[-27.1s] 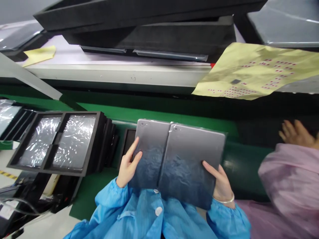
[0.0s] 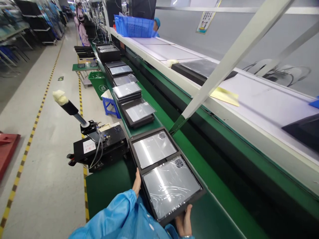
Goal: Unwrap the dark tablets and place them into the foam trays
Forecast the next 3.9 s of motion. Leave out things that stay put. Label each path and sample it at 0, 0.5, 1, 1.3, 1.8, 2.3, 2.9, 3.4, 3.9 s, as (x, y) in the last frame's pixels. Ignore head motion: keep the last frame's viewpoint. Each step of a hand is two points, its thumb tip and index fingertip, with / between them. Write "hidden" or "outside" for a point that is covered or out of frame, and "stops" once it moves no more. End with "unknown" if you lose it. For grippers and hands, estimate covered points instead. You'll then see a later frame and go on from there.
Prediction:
black foam tray with silver tablets: (163, 169) (161, 151) (161, 151) (164, 151) stops
right hand: (189, 203)/(180, 201) (186, 175)/(176, 175) unknown

